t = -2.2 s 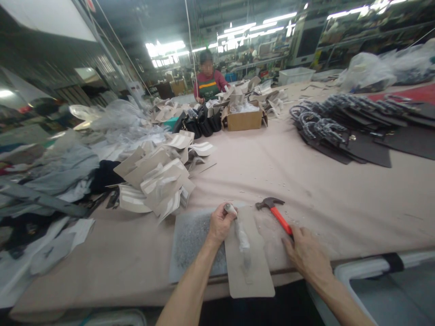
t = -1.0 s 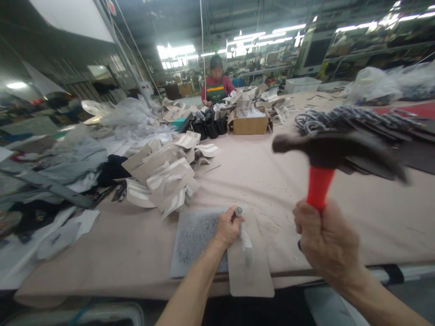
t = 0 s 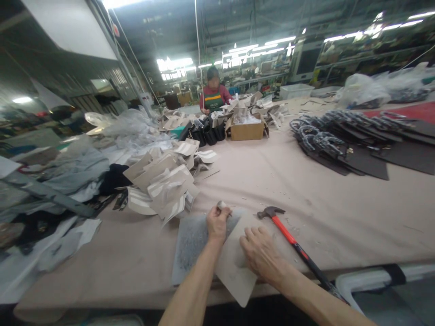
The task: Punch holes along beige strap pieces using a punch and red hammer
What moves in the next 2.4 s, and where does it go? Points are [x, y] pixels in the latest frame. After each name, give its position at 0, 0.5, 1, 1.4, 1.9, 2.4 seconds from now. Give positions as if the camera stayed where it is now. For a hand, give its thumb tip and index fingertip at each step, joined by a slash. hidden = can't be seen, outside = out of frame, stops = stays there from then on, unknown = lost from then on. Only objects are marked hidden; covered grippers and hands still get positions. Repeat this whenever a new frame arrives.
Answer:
metal hole punch: [221, 207] [220, 211] [228, 215] [229, 216] [233, 218] [234, 218]
left hand: [229, 206]/[227, 207] [230, 213]/[227, 209] [236, 219]/[235, 216] [237, 219]/[235, 216] [240, 223]/[239, 220] [239, 223]/[240, 221]
right hand: [248, 246]/[244, 245] [236, 236]/[242, 230] [232, 243]/[237, 234] [233, 242]/[237, 235] [261, 230]/[262, 223] [279, 231]/[284, 238]

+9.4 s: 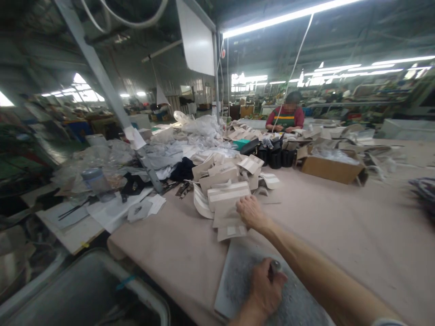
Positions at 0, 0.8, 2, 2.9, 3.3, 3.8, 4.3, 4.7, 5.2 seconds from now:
metal hole punch: hidden [241, 256] [283, 264] [294, 279] [293, 274] [292, 276] [294, 276] [269, 251] [270, 251]
beige panel with wrapped strap: [229, 200] outside outside outside outside outside outside outside outside
right hand: [240, 208]/[239, 208] outside [296, 319]/[295, 310] outside outside outside outside/[359, 322] outside/[298, 321] [326, 319]/[332, 310]

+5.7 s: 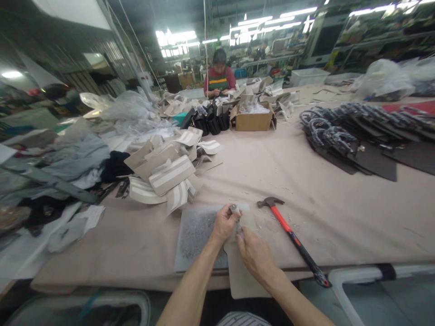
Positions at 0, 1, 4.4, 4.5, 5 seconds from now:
metal hole punch: [232, 209] [235, 213] hidden [218, 208] [215, 214]
beige panel with wrapped strap: [177, 197] [177, 197] [242, 236] [246, 250] [239, 255]
right hand: [239, 236]/[238, 234] [279, 233]/[281, 233] [256, 197]/[260, 203] [254, 210]/[259, 215] [239, 234]/[242, 218]

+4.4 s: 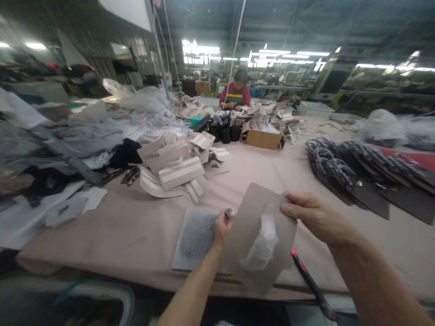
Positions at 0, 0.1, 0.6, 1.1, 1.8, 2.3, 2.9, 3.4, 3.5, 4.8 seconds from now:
red and black claw hammer: [294, 254] [294, 254] [294, 254] [294, 254] [294, 254] [294, 254] [293, 266] [290, 246] [289, 247] [299, 262]
metal hole punch: hidden [224, 213] [220, 218] [233, 214] [240, 215] [241, 217] [244, 219] [245, 221] [244, 222] [221, 197]
beige panel with wrapped strap: [260, 240] [257, 256] [243, 262] [250, 257] [249, 257] [250, 256] [251, 260] [251, 260] [251, 260] [247, 250]
right hand: [276, 207]/[275, 213] [267, 220]/[269, 225] [243, 242]/[246, 227] [243, 241]/[244, 227] [244, 244]/[242, 245] [242, 245]/[241, 245] [288, 261]/[289, 263] [281, 240]/[284, 248] [281, 241]/[285, 249] [253, 248]/[249, 246]

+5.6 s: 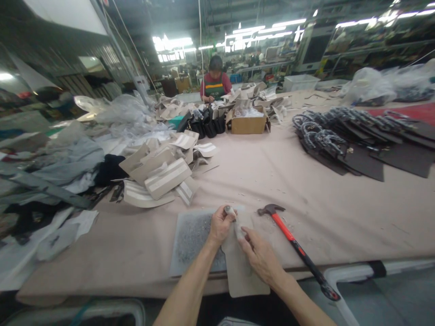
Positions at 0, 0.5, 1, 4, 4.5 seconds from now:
metal hole punch: [227, 211] [229, 211] [233, 214] [225, 208] [202, 215]
beige panel with wrapped strap: [186, 189] [186, 189] [186, 189] hidden [237, 226]
left hand: [236, 213]/[234, 211] [236, 214]/[236, 212] [237, 218]/[239, 216] [232, 209]/[230, 205] [210, 213]/[209, 213]
right hand: [243, 237]/[243, 228] [287, 236]/[291, 236] [276, 229]/[278, 238] unknown

